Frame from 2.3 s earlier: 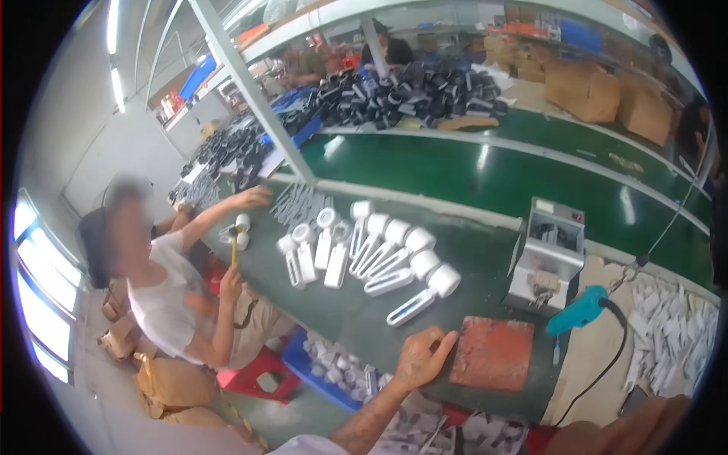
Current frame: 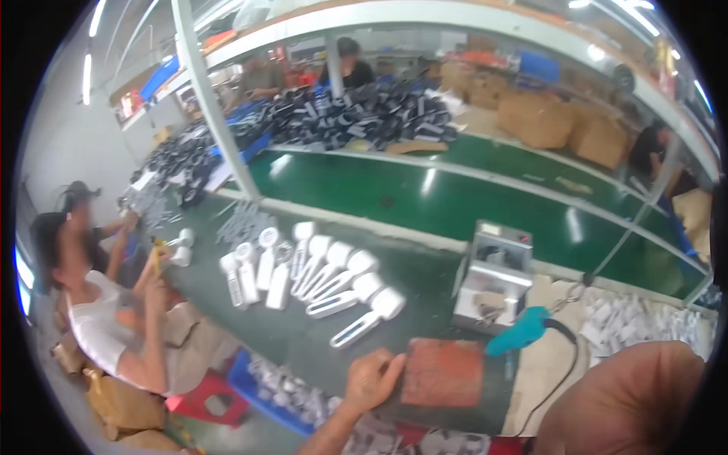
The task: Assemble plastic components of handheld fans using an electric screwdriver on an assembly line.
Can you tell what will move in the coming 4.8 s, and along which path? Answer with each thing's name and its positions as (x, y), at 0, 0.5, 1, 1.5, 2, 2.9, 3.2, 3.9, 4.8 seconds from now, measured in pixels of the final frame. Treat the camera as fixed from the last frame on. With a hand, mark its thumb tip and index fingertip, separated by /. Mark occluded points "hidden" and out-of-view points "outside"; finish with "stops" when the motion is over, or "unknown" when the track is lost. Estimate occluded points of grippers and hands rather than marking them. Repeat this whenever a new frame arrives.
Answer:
small blue hand screwdriver: (507, 367) (507, 367) (507, 367) (507, 367) (524, 369) (513, 378) (519, 366) stops
left hand: (403, 365)/(393, 374) (412, 364)/(402, 372) (417, 362)/(406, 369) (382, 335)/(375, 322) (375, 338)/(373, 335) (364, 334)/(361, 331) (372, 339)/(369, 335) (389, 353)/(384, 349) (393, 355)/(387, 352)

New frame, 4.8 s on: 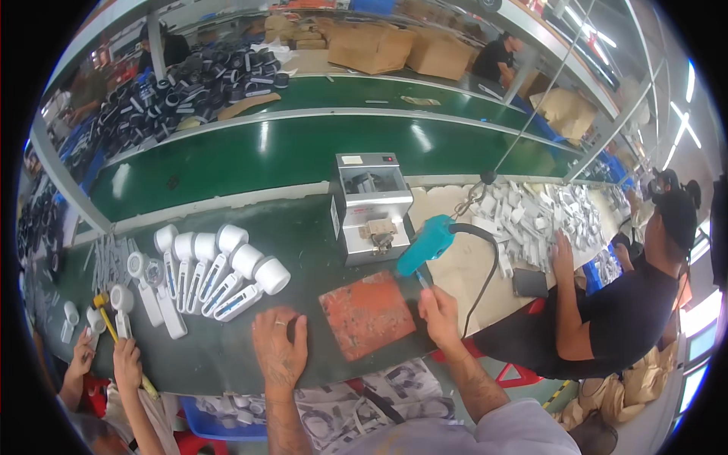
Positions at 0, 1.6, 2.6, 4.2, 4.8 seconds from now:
left hand: (302, 320)/(295, 319) (293, 320)/(285, 324) (294, 320)/(288, 321) (296, 321)/(289, 323) (290, 321)/(283, 328)
right hand: (425, 288)/(424, 308) (414, 299)/(416, 314) (415, 299)/(417, 314) unknown

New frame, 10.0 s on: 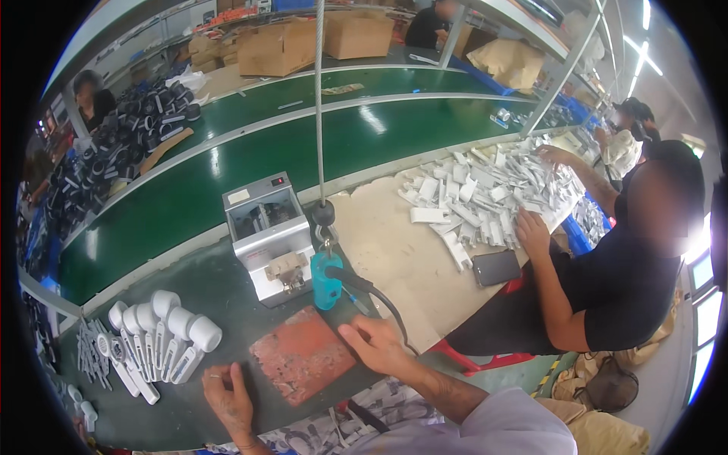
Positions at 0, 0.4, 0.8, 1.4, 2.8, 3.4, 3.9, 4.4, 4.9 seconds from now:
small blue hand screwdriver: (358, 304) (357, 303) (360, 305) (348, 301) (367, 287) (370, 286) (369, 289) (364, 290) (364, 292)
white handheld fan: (196, 349) (196, 349) (196, 349) (196, 349) (196, 349) (196, 349) (196, 349) (203, 342) (187, 336)
left hand: (235, 367)/(233, 375) (235, 368)/(232, 375) (234, 368)/(232, 373) (236, 396)/(240, 403) (255, 376)/(257, 384) (255, 375)/(257, 381) (236, 371)/(231, 364) (212, 347)/(160, 327) (195, 339)/(147, 329)
right hand: (342, 329)/(355, 337) (341, 329)/(354, 337) (341, 329)/(354, 337) (339, 328)/(347, 333) (361, 308)/(370, 315) (366, 307)/(377, 321) (367, 304)/(379, 323) (363, 308)/(374, 325) (360, 310)/(371, 328)

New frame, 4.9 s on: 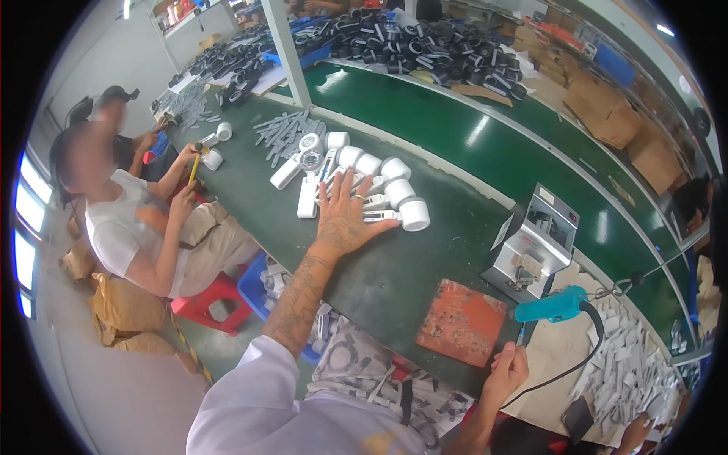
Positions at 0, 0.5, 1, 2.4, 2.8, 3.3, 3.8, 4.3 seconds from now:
teal electric screwdriver: (552, 306) (552, 306) (552, 306) (558, 308) (576, 376) (577, 400) (611, 343) (570, 256)
small blue hand screwdriver: (521, 336) (519, 336) (523, 335) hidden hidden (523, 315) (523, 315) hidden
white handheld fan: hidden hidden hidden (590, 339) (590, 339) (578, 335) (501, 329) (497, 321)
left hand: (393, 224)/(366, 176) (322, 218)/(303, 195) (284, 204)/(282, 195) (421, 280)/(425, 268) (569, 326)/(566, 316) (570, 346)/(568, 329) (488, 332)/(493, 318) (490, 332)/(502, 308)
right hand: (512, 343)/(498, 360) (510, 341)/(497, 358) (511, 342)/(498, 358) (526, 305)/(546, 287) (543, 372)/(554, 353) (550, 399)/(558, 382) (610, 349)/(589, 317) (556, 247)/(548, 244)

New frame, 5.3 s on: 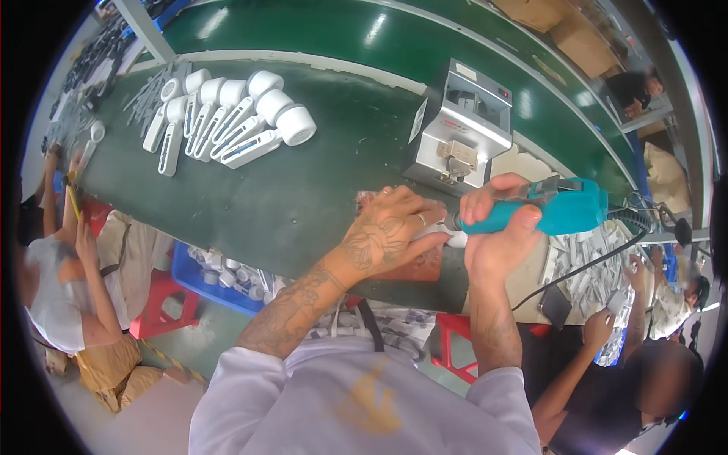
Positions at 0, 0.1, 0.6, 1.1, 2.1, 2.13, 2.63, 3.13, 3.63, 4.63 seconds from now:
teal electric screwdriver: (532, 209) (529, 209) (531, 212) (531, 216) (524, 199) (523, 199) (535, 186) (517, 143) (532, 219) (534, 232)
left hand: (439, 238)/(439, 216) (437, 236)/(437, 217) (430, 231)/(437, 217) (432, 232)/(441, 211) (436, 242)/(440, 217) (436, 241)/(439, 217) (435, 237)/(442, 210) stops
right hand: (536, 216)/(493, 179) (533, 220)/(489, 180) (533, 225)/(490, 181) (531, 228)/(490, 183) (505, 193)/(485, 187) (507, 193)/(485, 188) (508, 168)/(492, 165) (496, 128)/(482, 131) (513, 211)/(493, 196) (517, 233)/(494, 208)

